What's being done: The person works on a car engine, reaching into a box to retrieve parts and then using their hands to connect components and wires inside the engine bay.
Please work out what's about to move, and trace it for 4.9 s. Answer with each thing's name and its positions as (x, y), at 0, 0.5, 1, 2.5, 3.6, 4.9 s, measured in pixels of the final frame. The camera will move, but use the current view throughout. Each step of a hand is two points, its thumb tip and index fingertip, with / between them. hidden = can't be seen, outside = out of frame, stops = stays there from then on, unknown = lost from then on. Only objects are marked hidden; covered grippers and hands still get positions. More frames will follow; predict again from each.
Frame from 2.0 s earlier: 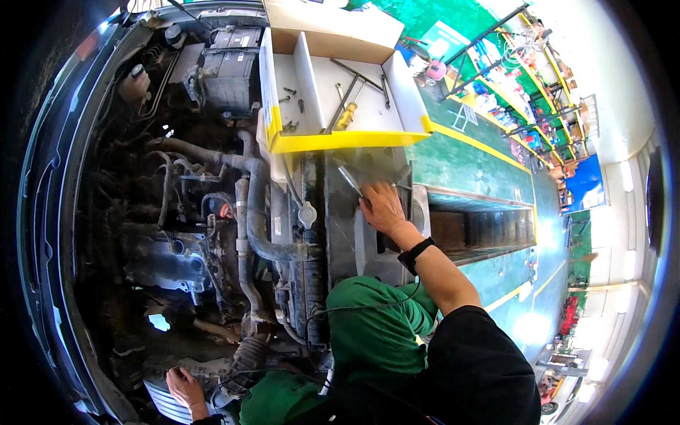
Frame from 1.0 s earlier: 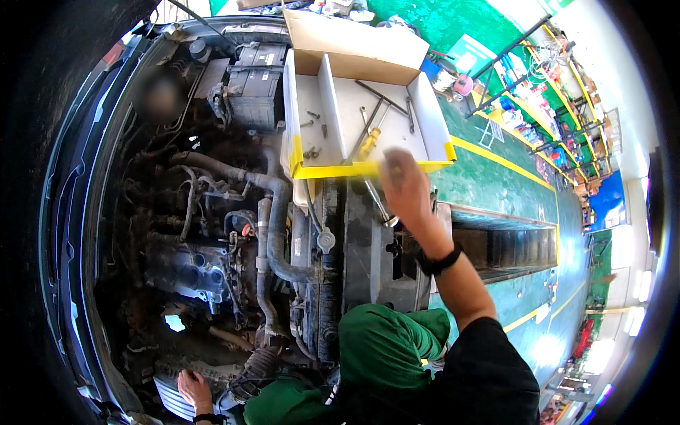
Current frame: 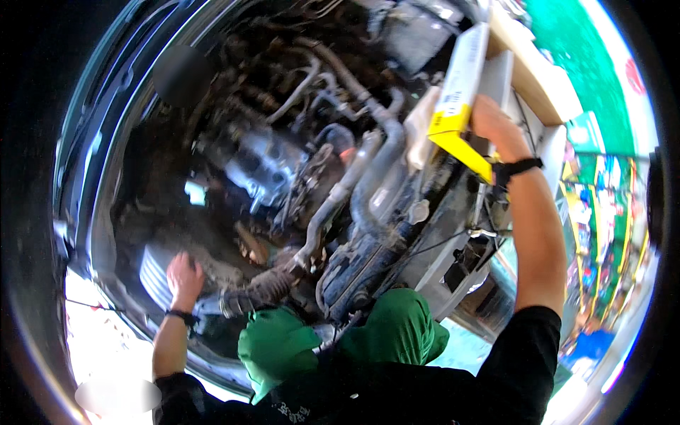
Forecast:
small dark bolt: (442, 131) (428, 156) (316, 154) hidden (324, 157) (287, 138)
corrugated wiring harness with connectors: hidden (232, 150) (232, 150) (256, 153) (258, 137) (258, 137)
left hand: (196, 260)/(189, 257) (191, 274)/(186, 272) (195, 274)/(191, 268) (196, 279)/(191, 270) stops
right hand: (469, 108)/(467, 107) (432, 130)/(418, 138) (317, 153)/(318, 148) (310, 156)/(307, 151) (319, 160)/(321, 155) (280, 132)/(290, 135)

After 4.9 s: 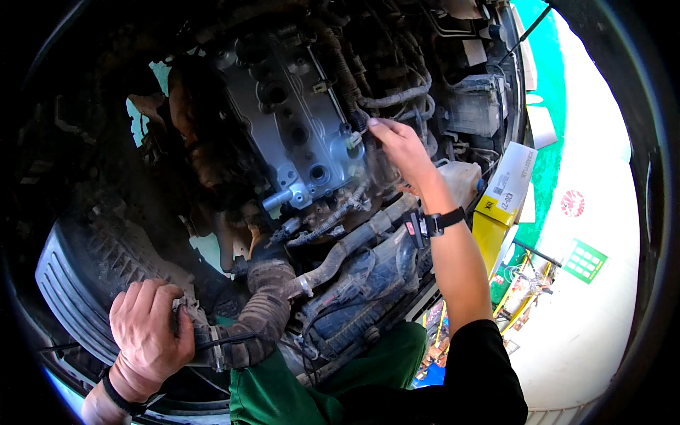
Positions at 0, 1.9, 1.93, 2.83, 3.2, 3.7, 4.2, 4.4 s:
corrugated wiring harness with connectors: (358, 115) (358, 115) (358, 115) (377, 135) (396, 131) stops
left hand: (177, 315)/(174, 296) (174, 313)/(170, 295) (173, 312)/(170, 295) (169, 313)/(165, 299) (169, 310)/(166, 295) (142, 281)/(134, 254) (127, 276)/(109, 242) (147, 271)/(123, 239)
right hand: (373, 124)/(366, 128) (367, 132)/(366, 137) (367, 133)/(364, 135) (373, 139)/(364, 124) (397, 130)/(388, 131) (518, 241)/(523, 232) (491, 230)/(490, 225) (497, 227)/(496, 222)

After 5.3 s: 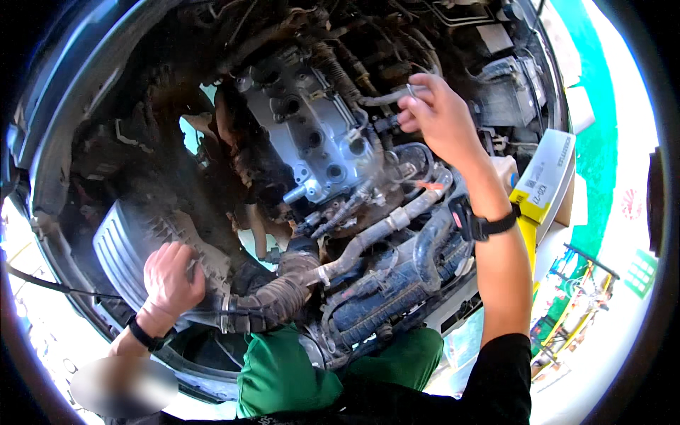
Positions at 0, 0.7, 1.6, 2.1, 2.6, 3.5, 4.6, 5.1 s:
slim silver socket extension: (411, 92) (352, 102) hidden hidden hidden hidden hidden hidden
corrugated wiring harness with connectors: (361, 115) (361, 115) (311, 92) hidden hidden hidden (308, 94) (326, 84)
left hand: (195, 268)/(190, 257) (198, 277)/(195, 260) (196, 275)/(197, 262) (196, 280)/(195, 263) stops
right hand: (411, 97)/(408, 85) (359, 99)/(357, 93) (359, 91)/(347, 87) (350, 99)/(349, 95) (339, 93)/(335, 88) (347, 91)/(337, 86) (351, 94)/(341, 75) (356, 92)/(351, 82)

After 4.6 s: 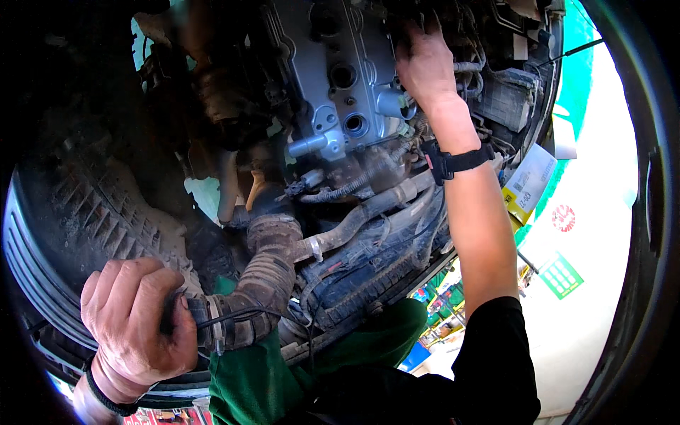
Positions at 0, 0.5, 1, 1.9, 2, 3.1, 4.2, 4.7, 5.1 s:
corrugated wiring harness with connectors: (414, 27) (406, 21) (399, 15) hidden hidden hidden hidden hidden hidden
left hand: (169, 309)/(165, 283) (170, 305)/(165, 280) (170, 293)/(166, 273) (173, 265)/(158, 258) (169, 264)/(155, 258) (165, 257)/(150, 247) (164, 254)/(149, 245) stops
right hand: (404, 40)/(402, 15) (393, 37)/(390, 24) (391, 38)/(383, 21) (387, 34)/(379, 21) (382, 35)/(374, 24) (375, 32)/(369, 21) (374, 33)/(374, 29) (383, 33)/(396, 13) (384, 34)/(395, 11)

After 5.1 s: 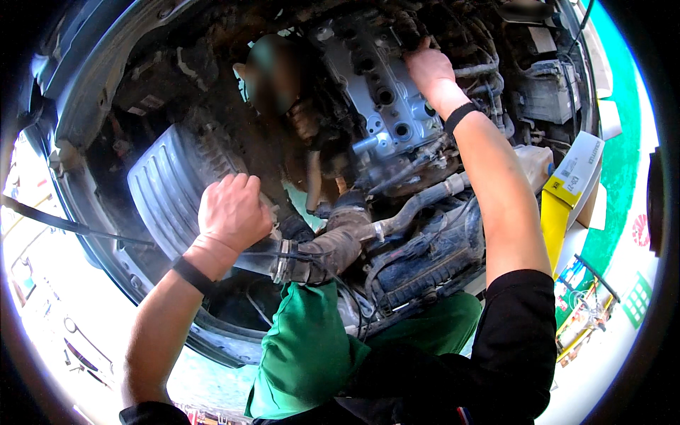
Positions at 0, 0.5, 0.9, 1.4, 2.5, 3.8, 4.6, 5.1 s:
slim silver socket extension: hidden hidden hidden (588, 222) (568, 209) stops
corrugated wiring harness with connectors: hidden hidden hidden hidden hidden (436, 60) (406, 26) (414, 20)
left hand: (260, 202)/(251, 194) (262, 203)/(252, 193) (259, 201)/(251, 190) (239, 188)/(231, 180) (227, 180)/(220, 174) (390, 100)/(391, 91) (377, 20)/(374, 12) (395, 11)/outside
right hand: (419, 62)/(422, 41) (420, 61)/(418, 56) (418, 68)/(418, 65) (598, 220)/(597, 215) (555, 181)/(555, 175) (401, 95)/(402, 93) (406, 21)/(412, 5) (409, 14)/outside

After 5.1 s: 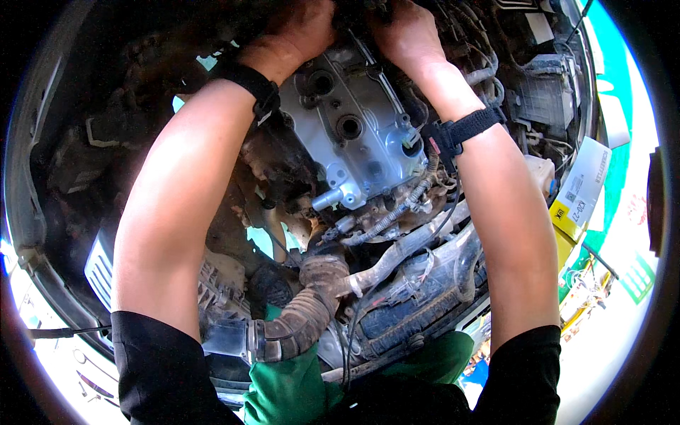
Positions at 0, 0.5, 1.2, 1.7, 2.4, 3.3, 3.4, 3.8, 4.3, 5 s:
corrugated wiring harness with connectors: (380, 16) (395, 83) (395, 83) (395, 83) (395, 83) hidden hidden hidden hidden hidden
left hand: (352, 7)/outside (340, 19)/(338, 8) (323, 20)/(316, 13) (302, 14)/(292, 2) (260, 4)/outside (253, 6)/outside (251, 4)/outside outside outside (243, 22)/(244, 9)
right hand: (372, 8)/outside (390, 30)/(421, 17) (511, 201)/(521, 188) (535, 259)/(536, 253) (509, 246)/(515, 245) (507, 244)/(512, 245) (507, 244)/(511, 245) (507, 245)/(513, 243) (506, 245)/(511, 245) (501, 247)/(507, 246)

